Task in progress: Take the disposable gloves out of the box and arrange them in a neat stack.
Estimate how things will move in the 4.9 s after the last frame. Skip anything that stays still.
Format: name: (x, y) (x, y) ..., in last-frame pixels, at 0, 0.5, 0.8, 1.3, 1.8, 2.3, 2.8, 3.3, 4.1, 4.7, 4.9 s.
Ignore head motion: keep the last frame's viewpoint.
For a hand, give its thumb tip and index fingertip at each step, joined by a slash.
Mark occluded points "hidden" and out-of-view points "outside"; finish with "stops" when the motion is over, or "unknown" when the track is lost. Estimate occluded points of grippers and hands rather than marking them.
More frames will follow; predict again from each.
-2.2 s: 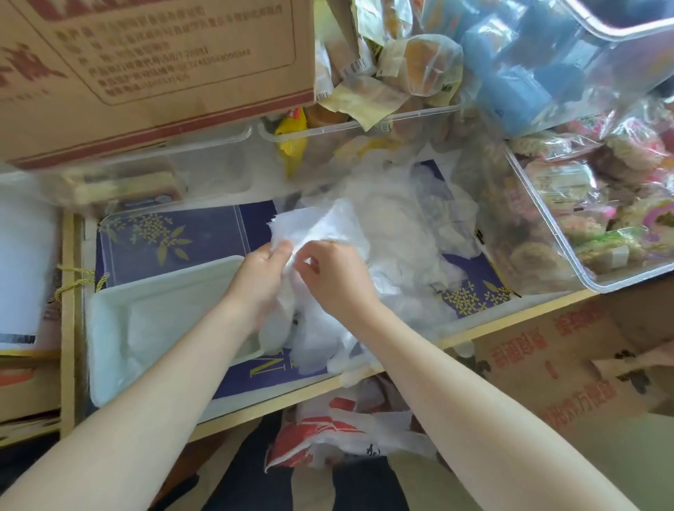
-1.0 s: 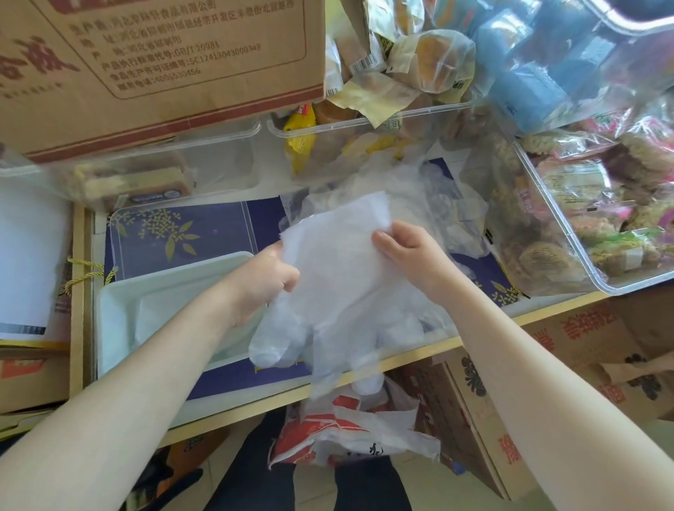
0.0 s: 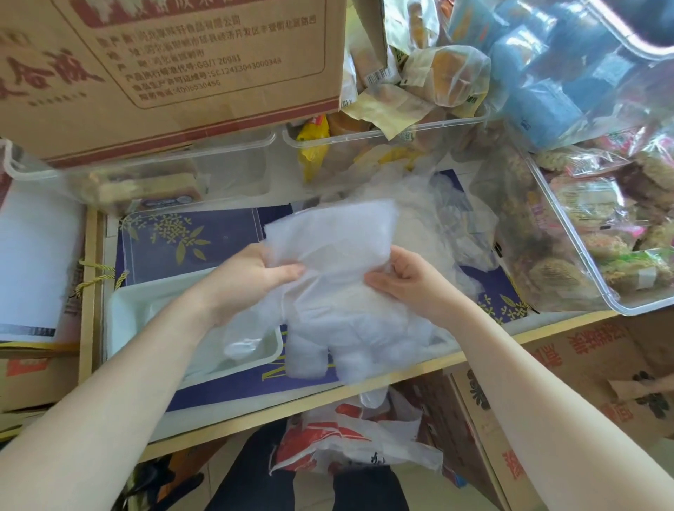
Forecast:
stack of clear disposable gloves: (332, 284) (339, 303) (324, 280) (289, 292) (302, 283) (297, 277) (285, 243) (338, 258) (350, 311) (381, 279) (374, 271)
single clear disposable glove: hidden hidden hidden hidden (399, 292) (410, 305) (469, 282) (437, 355) hidden hidden hidden
left hand: (308, 269)/(318, 260) (323, 275)/(347, 275) (294, 247)/(305, 243) (257, 235)/(267, 247) (264, 230)/(272, 245) (255, 233)/(253, 265) (233, 197)/(239, 245) (364, 214)/(385, 225) (370, 234)/(398, 257) (346, 252)/(352, 239) (345, 253)/(352, 235)
right hand: (363, 276)/(354, 265) (364, 279)/(364, 260) (360, 246)/(370, 246) (374, 254)/(404, 221) (397, 247)/(407, 244) (406, 281)/(420, 270) (465, 230)/(469, 242) (382, 278)/(410, 283) (365, 279)/(393, 225) (431, 251)/(414, 258) (397, 279)/(408, 289)

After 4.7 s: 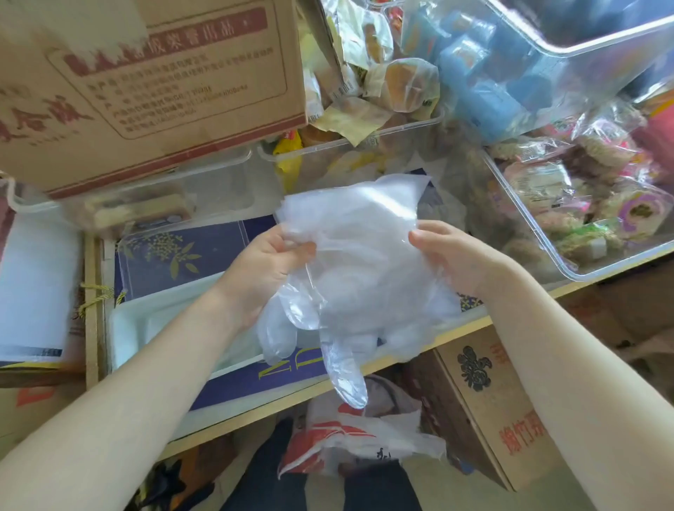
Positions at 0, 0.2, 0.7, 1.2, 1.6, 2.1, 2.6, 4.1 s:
stack of clear disposable gloves: (353, 269) (348, 263) (361, 265) (356, 265) (347, 283) (345, 273) (342, 272) (353, 272)
left hand: (320, 247)/(324, 236) (320, 249)/(324, 233) (316, 293)/(327, 281) (320, 265)/(330, 266) (317, 245)/(324, 243) (316, 224)/(321, 218) (307, 212)/(310, 237) (315, 204)/(330, 208)
right hand: (390, 238)/(383, 248) (369, 268)/(381, 277) (389, 261)/(380, 255) (382, 245)/(380, 265) (366, 246)/(384, 261) (359, 221)/(361, 210) (354, 215)/(351, 208) (358, 221)/(362, 223)

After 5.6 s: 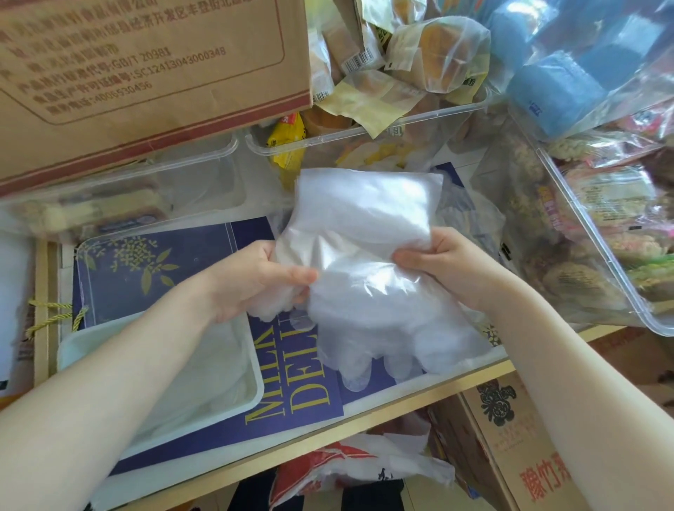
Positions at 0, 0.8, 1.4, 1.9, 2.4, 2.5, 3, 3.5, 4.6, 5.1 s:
stack of clear disposable gloves: (366, 269) (377, 302) (371, 335) (340, 298) (320, 357) (312, 363) (95, 445) (41, 412) (80, 424) (128, 411)
left hand: (325, 282)/(328, 272) (291, 226)/(346, 237) (332, 277)/(329, 260) (283, 256)/(226, 220) (308, 248)/(300, 215) (309, 257)/(310, 240) (165, 343)/(186, 344) (147, 335)/(141, 355) (160, 377)/(166, 341) (314, 300)/(323, 288)
right hand: (390, 255)/(386, 261) (455, 252)/(423, 248) (440, 300)/(403, 296) (389, 257)/(409, 267) (377, 272)/(393, 280) (376, 277)/(395, 283) (247, 315)/(245, 303) (224, 316)/(196, 294) (213, 348)/(229, 347) (407, 275)/(419, 253)

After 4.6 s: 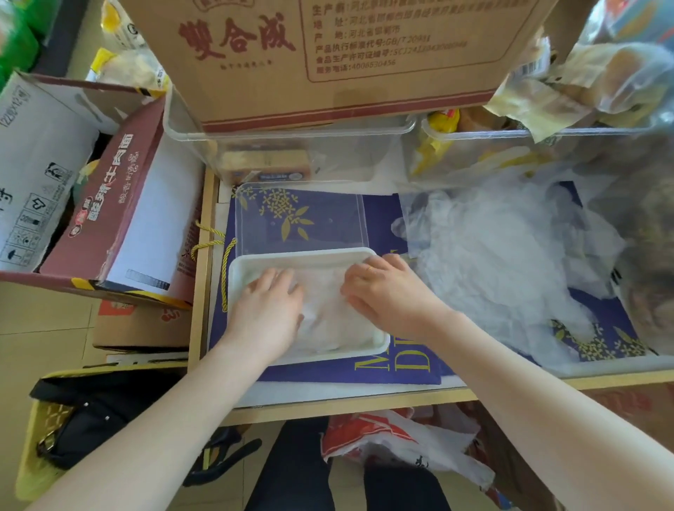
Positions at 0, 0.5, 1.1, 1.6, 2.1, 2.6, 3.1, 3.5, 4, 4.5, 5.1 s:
stack of clear disposable gloves: (321, 314) (363, 310) stops
thin bunch of clear disposable gloves: hidden hidden (523, 262) (514, 274) (449, 277) (459, 269) (436, 318) (457, 323) (540, 364) (653, 414) (627, 307)
left hand: (296, 309)/(300, 282) (453, 274)/(452, 267) (543, 231)/(537, 238) (496, 248)/(490, 258) (429, 238)/(437, 241) (463, 255)/(471, 264) (464, 266)/(471, 277) (474, 270)/(477, 276) (572, 324)/(536, 318) (658, 360)/(627, 370) (579, 219)/(607, 233)
right hand: (350, 295)/(356, 299) (514, 277)/(527, 260) (555, 287)/(559, 289) (583, 261)/(600, 268) (495, 259)/(494, 251) (516, 278)/(515, 276) (532, 270)/(535, 267) (534, 288)/(538, 286) (581, 283)/(582, 286) outside/(658, 291) outside

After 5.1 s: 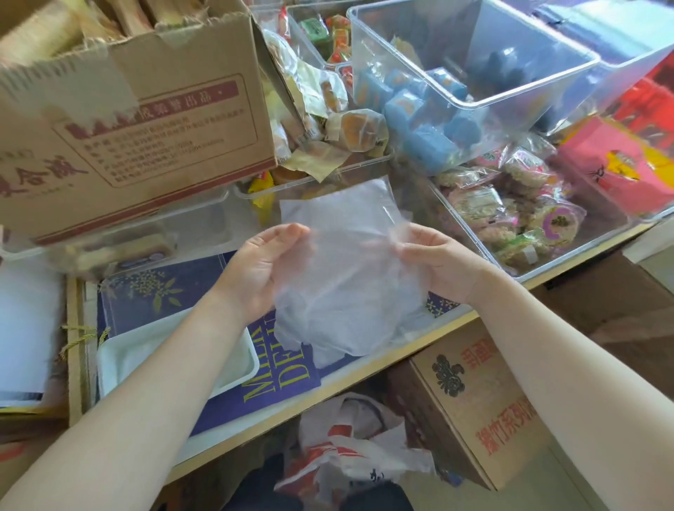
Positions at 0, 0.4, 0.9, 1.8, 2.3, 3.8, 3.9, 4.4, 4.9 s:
thin bunch of clear disposable gloves: (342, 274) (335, 260) (328, 254) (308, 296) (264, 309) (281, 289) (281, 288) (338, 301) (343, 292)
left hand: (301, 230)/(311, 234) (296, 212)/(305, 215) (309, 222)/(317, 229) (279, 269)/(278, 283) (247, 256)/(246, 264) (256, 242)/(260, 244) (255, 239)/(262, 241) (313, 237)/(321, 238) (315, 243)/(333, 250)
right hand: (395, 249)/(376, 236) (383, 209)/(372, 223) (379, 202)/(386, 217) (335, 289)/(333, 264) (348, 287)/(375, 256) (365, 324)/(363, 312) (367, 318)/(365, 316) (377, 238)/(372, 240) (384, 231)/(388, 235)

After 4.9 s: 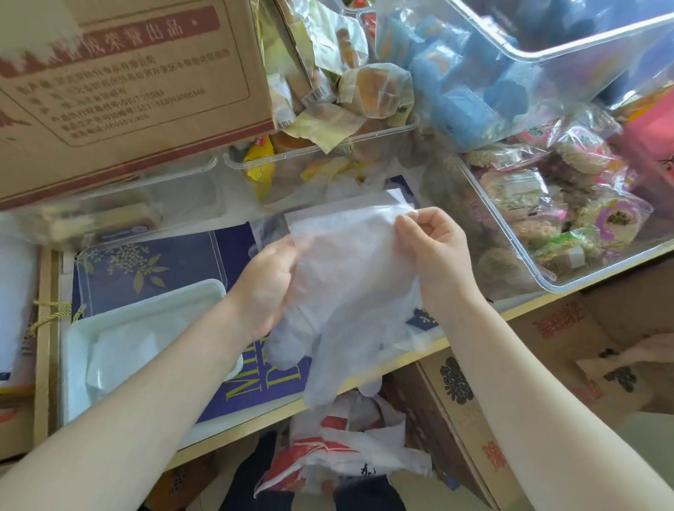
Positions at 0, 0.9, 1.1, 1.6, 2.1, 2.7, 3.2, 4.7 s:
thin bunch of clear disposable gloves: (342, 290) (319, 272) (331, 274) (323, 281) (335, 288) (320, 286) (273, 252) (329, 260)
left hand: (312, 229)/(334, 238) (285, 246)/(296, 236) (302, 270)/(293, 262) (310, 273)/(293, 274) (307, 287)/(318, 283) (302, 240)/(305, 258) (242, 211)/(244, 217) (325, 210)/(352, 212)
right hand: (399, 218)/(403, 225) (369, 224)/(377, 222) (379, 230)/(383, 215) (313, 254)/(335, 245) (324, 253)/(340, 249) (346, 216)/(343, 223) (357, 315)/(372, 269) (340, 200)/(368, 218)

